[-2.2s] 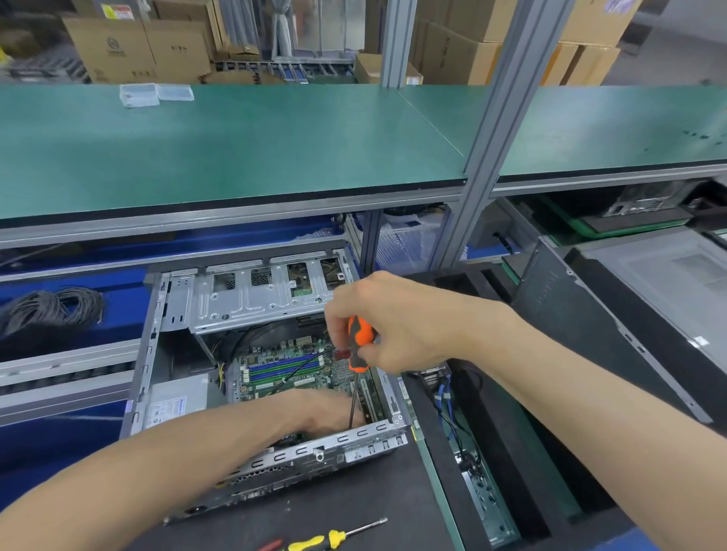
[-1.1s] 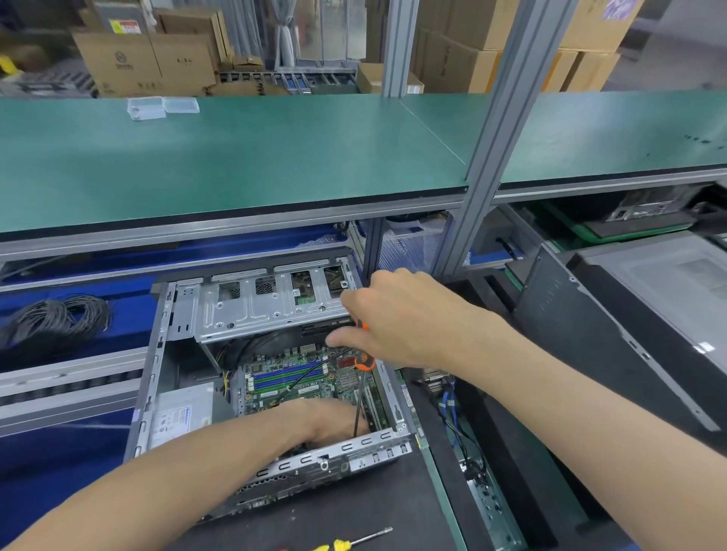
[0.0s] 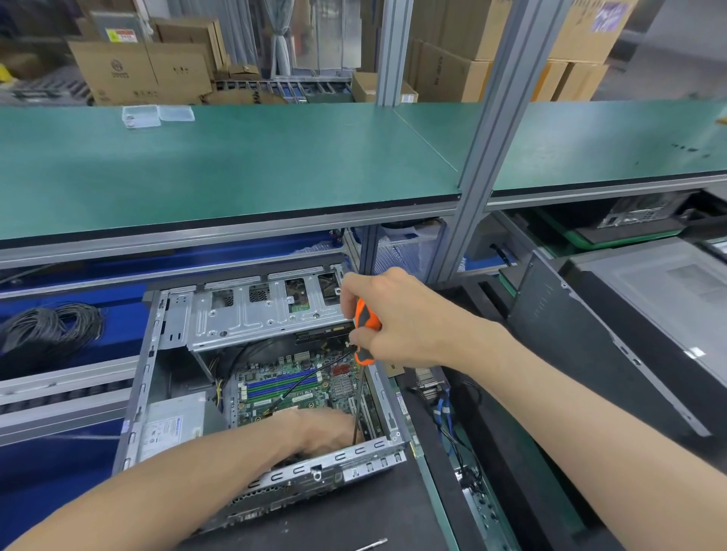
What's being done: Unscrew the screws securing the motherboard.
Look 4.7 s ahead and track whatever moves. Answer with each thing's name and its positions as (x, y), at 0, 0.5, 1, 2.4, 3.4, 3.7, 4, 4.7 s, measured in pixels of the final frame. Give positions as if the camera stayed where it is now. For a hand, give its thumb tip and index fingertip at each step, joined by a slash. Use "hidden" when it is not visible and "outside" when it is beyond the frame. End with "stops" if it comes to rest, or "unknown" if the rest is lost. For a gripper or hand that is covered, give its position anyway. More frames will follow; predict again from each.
orange-handled long screwdriver: (363, 359) (381, 349) (380, 357) (337, 326) (338, 327) (335, 329) stops
left hand: (331, 431)/(355, 433) (335, 390)/(332, 395) (348, 430)/(364, 436) (367, 447)/(365, 447) (365, 456)/(361, 452) (366, 459)/(354, 448) (366, 458)/(360, 453) (367, 454)/(367, 450)
right hand: (356, 330)/(351, 316) (377, 316)/(370, 305) (373, 325)/(366, 313) (315, 302)/(319, 287) (317, 302)/(321, 286) (313, 307)/(317, 291) stops

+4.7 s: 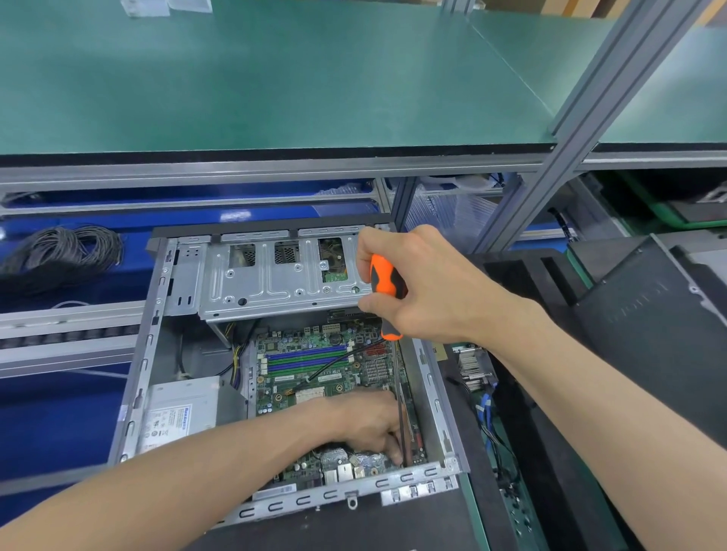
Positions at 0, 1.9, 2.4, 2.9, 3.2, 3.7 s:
orange-handled long screwdriver: (391, 334) (413, 336) (413, 337) (409, 342) (402, 343) (403, 340)
right hand: (360, 300)/(370, 277) (377, 291)/(400, 278) (373, 303)/(406, 283) (367, 316)/(402, 291) (357, 314)/(400, 292) (357, 295)/(399, 286)

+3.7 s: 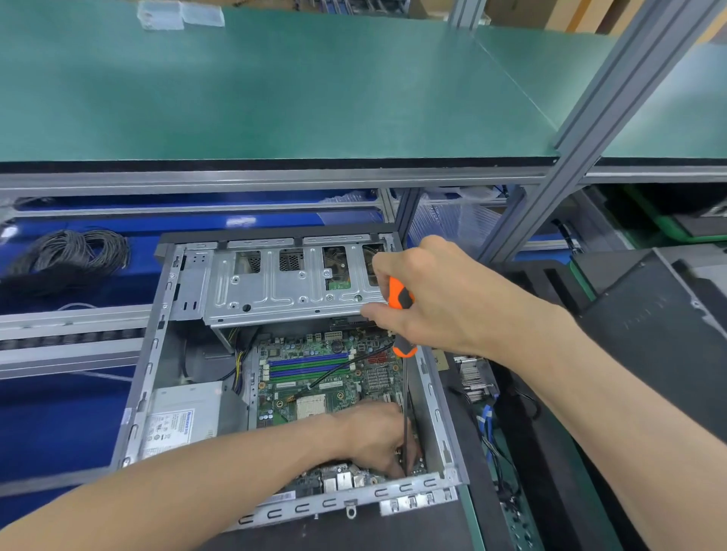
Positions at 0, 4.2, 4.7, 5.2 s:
orange-handled long screwdriver: (404, 350) (458, 454) (469, 443) (462, 415)
right hand: (360, 304)/(401, 296) (471, 420)/(439, 426) (473, 430)/(443, 407) (430, 419)/(450, 372)

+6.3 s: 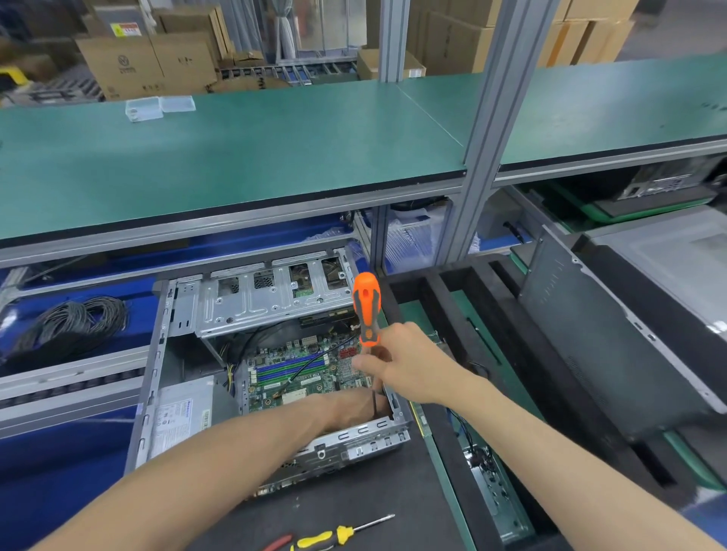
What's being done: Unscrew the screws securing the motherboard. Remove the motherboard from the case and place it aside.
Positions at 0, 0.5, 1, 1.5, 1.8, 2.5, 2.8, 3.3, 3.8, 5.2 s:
orange-handled long screwdriver: (369, 340) (359, 284) (340, 289) (337, 272) (331, 225) (399, 348) (394, 359) (425, 350) stops
small black screws: hidden hidden hidden hidden hidden hidden hidden (378, 323) (453, 355) hidden
left hand: (386, 409)/(388, 408) (336, 405)/(321, 401) (307, 337)/(296, 344) (320, 333)/(322, 350) (328, 345)/(327, 360) (331, 344)/(346, 313) (340, 345)/(354, 309) (380, 272)/(422, 281) (454, 277)/(489, 277) (449, 337)/(460, 339)
right hand: (355, 356)/(377, 369) (350, 289)/(362, 319) (348, 294)/(361, 323) (348, 281)/(354, 312) (351, 243)/(343, 271) (397, 361)/(400, 368) (397, 390)/(396, 393) (435, 309)/(403, 307) (455, 326)/(446, 316) (453, 372)/(443, 375)

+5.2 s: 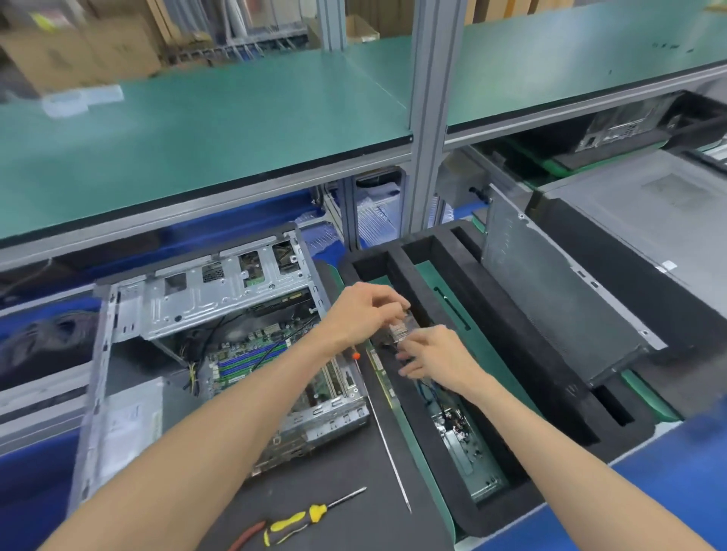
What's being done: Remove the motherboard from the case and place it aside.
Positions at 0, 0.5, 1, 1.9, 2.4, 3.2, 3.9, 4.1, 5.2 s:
thin black internal cable: (270, 349) (285, 336) (266, 345) (295, 313) (299, 315) (296, 312) (277, 341) stops
left hand: (397, 307)/(409, 309) (283, 338)/(283, 345) (250, 368)/(243, 353) (263, 352)/(248, 348) (279, 365)/(261, 349) (275, 351)/(264, 345) (249, 357)/(241, 354) (247, 398)/(240, 400) (261, 354)/(242, 345)
right hand: (409, 342)/(400, 346) (290, 342)/(287, 340) (280, 376)/(278, 363) (275, 357)/(271, 319) (272, 355)/(280, 322) (280, 357)/(272, 317) (275, 360)/(269, 356) (276, 392)/(276, 395) (284, 405)/(274, 400)

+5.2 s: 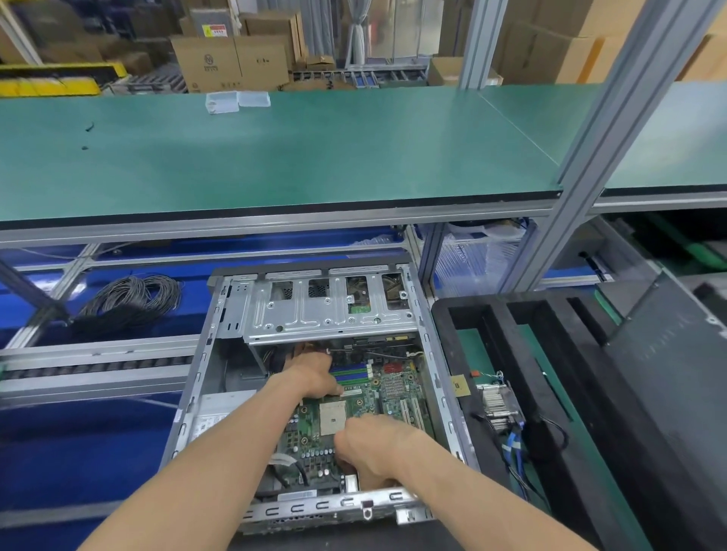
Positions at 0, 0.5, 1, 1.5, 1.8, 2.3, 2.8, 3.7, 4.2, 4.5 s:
green motherboard: (352, 409) (351, 392) (351, 394) (352, 401) (350, 395) (350, 397) (351, 398) (348, 397) (348, 395) (346, 390)
left hand: (343, 385)/(324, 368) (342, 361)/(326, 347) (344, 363)/(328, 355) (323, 410)/(319, 410) (307, 449)/(307, 442) (310, 440)/(318, 437) (309, 444)/(316, 442) (301, 454)/(300, 433) (296, 451)/(304, 412) (279, 432)/(290, 414)
right hand: (368, 460)/(364, 455) (364, 456)/(364, 437) (367, 454)/(361, 437) (369, 446)/(363, 439) (368, 452)/(364, 444) (368, 450)/(361, 444) (367, 447)/(357, 439) (377, 440)/(376, 449) (372, 444)/(353, 437) (370, 437)/(351, 431)

